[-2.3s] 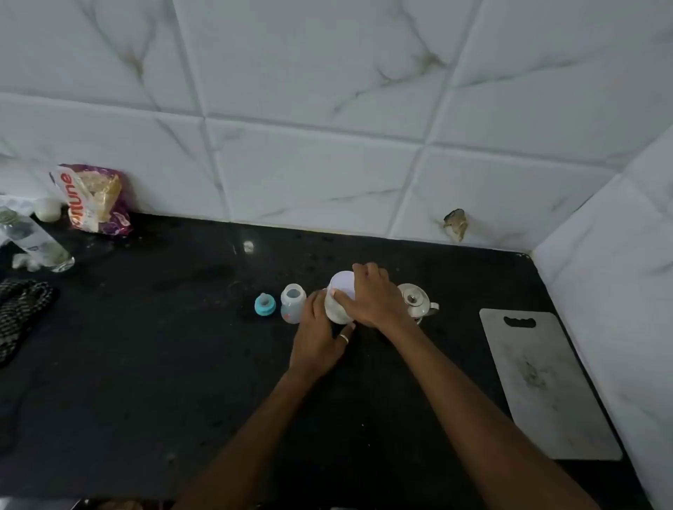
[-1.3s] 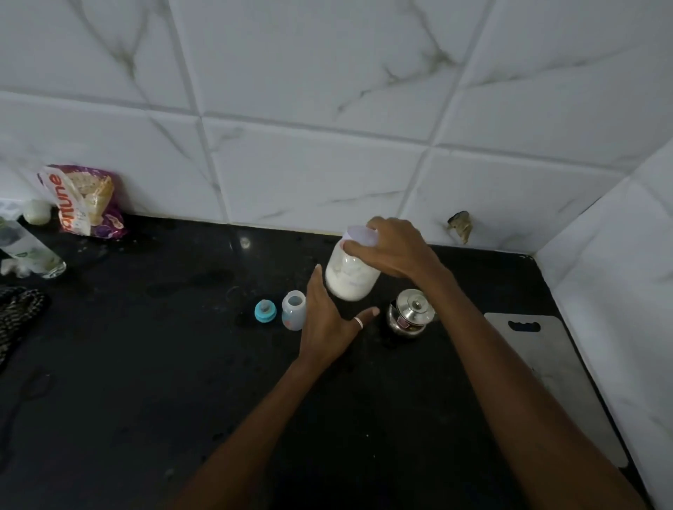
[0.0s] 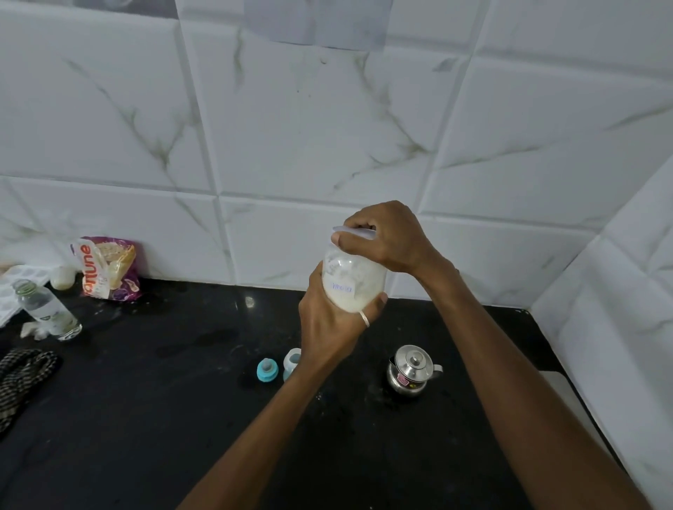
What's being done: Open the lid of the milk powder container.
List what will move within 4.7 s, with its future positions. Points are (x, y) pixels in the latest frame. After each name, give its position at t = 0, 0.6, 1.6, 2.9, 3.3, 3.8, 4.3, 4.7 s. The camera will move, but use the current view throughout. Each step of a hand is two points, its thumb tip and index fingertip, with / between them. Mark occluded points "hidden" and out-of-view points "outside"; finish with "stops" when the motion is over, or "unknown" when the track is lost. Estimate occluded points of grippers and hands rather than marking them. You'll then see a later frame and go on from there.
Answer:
clear milk powder jar: (352, 278) (353, 275) (348, 283) (343, 292) (342, 296) (342, 313) (348, 364) (346, 381)
round lavender jar lid: (355, 230) (356, 227) (356, 242) (352, 254) (369, 253) (416, 336) (390, 414) (388, 424)
pale green measuring scoop: hidden hidden hidden hidden hidden (347, 300) (352, 356) (353, 377)
left hand: (384, 292)/(338, 262) (382, 297)/(326, 250) (377, 300)/(344, 254) (372, 310)/(335, 269) (369, 318)/(339, 277) (368, 340)/(332, 296) (374, 396)/(340, 349) (368, 411)/(336, 365)
right hand: (335, 229)/(360, 244) (324, 227)/(366, 229) (328, 249)/(358, 216) (330, 266)/(348, 216) (354, 272)/(359, 217) (397, 341)/(426, 308) (375, 425)/(397, 395) (372, 415)/(391, 395)

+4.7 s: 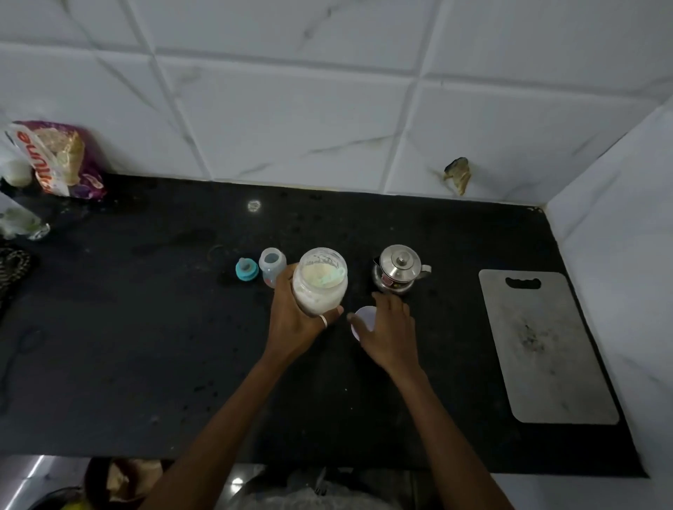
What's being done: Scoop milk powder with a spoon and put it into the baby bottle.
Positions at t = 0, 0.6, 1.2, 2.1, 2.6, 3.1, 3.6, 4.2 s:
clear milk powder jar: (320, 282) (321, 278) (313, 271) (314, 270) (318, 266) (325, 261) (324, 255) (329, 264)
pale green measuring scoop: (327, 278) (336, 273) (323, 254) (328, 260) (335, 258) (348, 248) (360, 235) (367, 240)
left hand: (342, 310)/(309, 266) (340, 302)/(308, 258) (326, 296)/(298, 254) (323, 303)/(298, 247) (328, 298)/(299, 249) (343, 288)/(319, 247) (347, 284)/(322, 249) (354, 296)/(313, 255)
right hand: (350, 314)/(373, 294) (337, 272)/(343, 258) (353, 265)/(342, 267) (348, 274)/(340, 282) (351, 263)/(349, 257) (371, 256)/(368, 251) (383, 246)/(383, 239) (392, 252)/(390, 244)

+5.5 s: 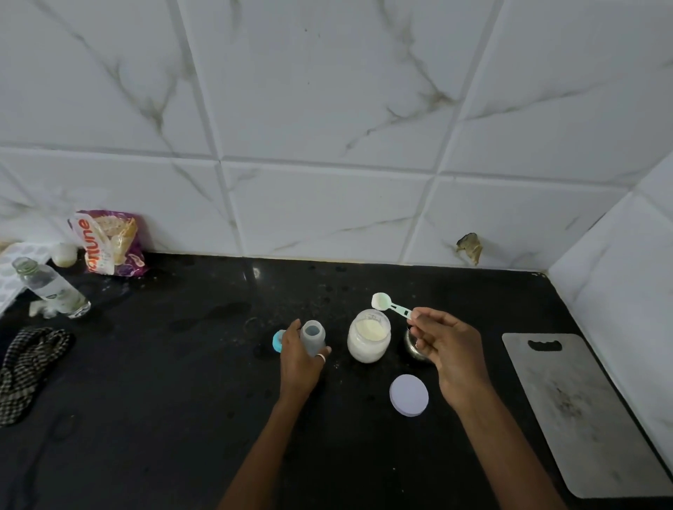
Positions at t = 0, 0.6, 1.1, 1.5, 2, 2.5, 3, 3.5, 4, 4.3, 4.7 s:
pale green measuring scoop: (390, 305) (388, 252) (389, 198) (377, 213) (366, 219) (361, 226) (358, 227) (361, 227) (369, 230) (385, 271) (378, 323)
translucent baby bottle: (312, 338) (328, 282) (348, 239) (350, 240) (348, 243) (344, 247) (342, 248) (345, 250) (343, 260) (329, 295) (326, 332)
left hand: (329, 352)/(305, 327) (343, 290)/(319, 266) (364, 249)/(334, 216) (368, 251)/(335, 215) (367, 252)/(333, 218) (364, 253)/(330, 219) (361, 255)/(329, 222) (363, 260)/(330, 227) (361, 269)/(332, 240) (345, 300)/(317, 276) (339, 339)/(316, 317)
right hand: (413, 319)/(411, 312) (415, 265)/(415, 259) (426, 203)/(425, 196) (410, 212)/(409, 206) (403, 231)/(397, 220) (407, 244)/(383, 235) (405, 237)/(380, 237) (407, 244)/(389, 235) (408, 240)/(398, 234) (414, 268)/(410, 260) (393, 314)/(385, 312)

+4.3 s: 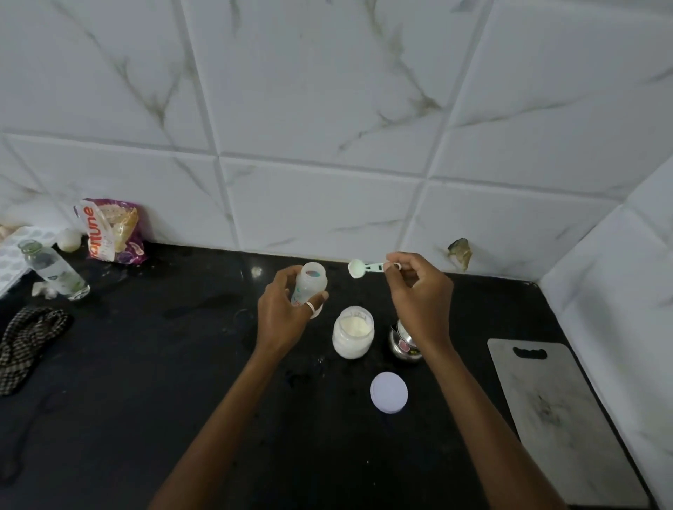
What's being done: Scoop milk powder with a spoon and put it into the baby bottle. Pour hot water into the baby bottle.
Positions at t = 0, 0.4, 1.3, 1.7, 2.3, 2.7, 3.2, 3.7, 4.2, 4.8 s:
pale green measuring scoop: (366, 268) (362, 320) hidden hidden hidden (360, 322) stops
translucent baby bottle: (308, 287) (305, 324) (363, 311) (378, 308) (366, 304) (356, 295) (320, 236) (289, 201) (293, 217) (298, 226)
small steel kettle: (405, 343) (405, 343) (405, 343) (405, 343) (447, 335) (446, 319) (435, 183) (347, 120) (345, 133) (344, 143)
left hand: (326, 294)/(302, 270) (320, 332)/(300, 310) (376, 325)/(360, 295) (394, 317)/(373, 291) (380, 315)/(360, 288) (368, 304)/(352, 277) (336, 237)/(309, 206) (304, 199)/(275, 159) (309, 218)/(283, 175) (315, 230)/(288, 191)
right hand: (392, 266)/(389, 258) (376, 311)/(368, 309) (443, 306)/(439, 318) (432, 319)/(435, 340) (429, 318)/(422, 337) (429, 305)/(420, 311) (433, 161)/(445, 183) (387, 65)/(408, 90) (359, 75)/(387, 94) (351, 94)/(383, 106)

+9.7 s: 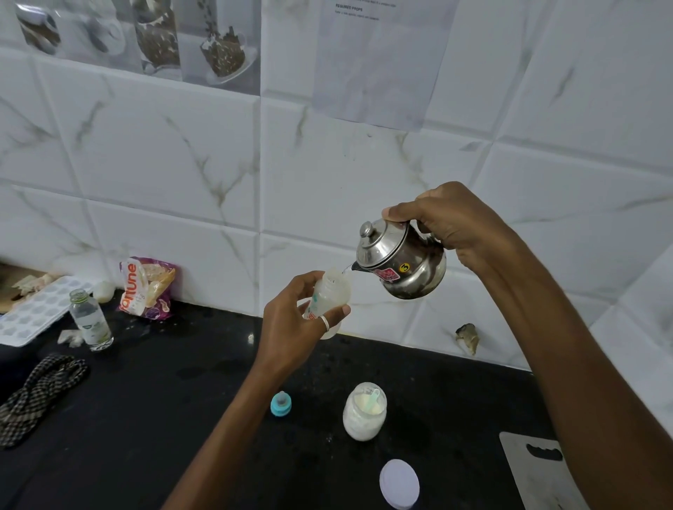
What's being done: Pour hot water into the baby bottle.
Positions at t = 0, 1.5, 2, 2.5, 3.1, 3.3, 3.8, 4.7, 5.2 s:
translucent baby bottle: (329, 303) (322, 303) (324, 304) (325, 303) (364, 307) (379, 326) (382, 387) (378, 408) (375, 412)
small steel kettle: (402, 259) (395, 256) (398, 254) (390, 271) (438, 294) (449, 323) (428, 402) (426, 418) (433, 419)
left hand: (343, 306)/(322, 273) (338, 308)/(315, 274) (339, 308)/(317, 275) (340, 307)/(320, 274) (380, 313)/(362, 280) (395, 334)/(377, 302) (397, 399)/(374, 369) (393, 420)/(371, 388) (391, 425)/(367, 391)
right hand: (384, 214)/(415, 224) (376, 209)/(395, 216) (377, 206)/(400, 212) (388, 226)/(406, 238) (462, 261)/(470, 281) (471, 295)/(469, 307) (445, 388)/(438, 389) (440, 403)/(450, 423) (462, 397)/(464, 412)

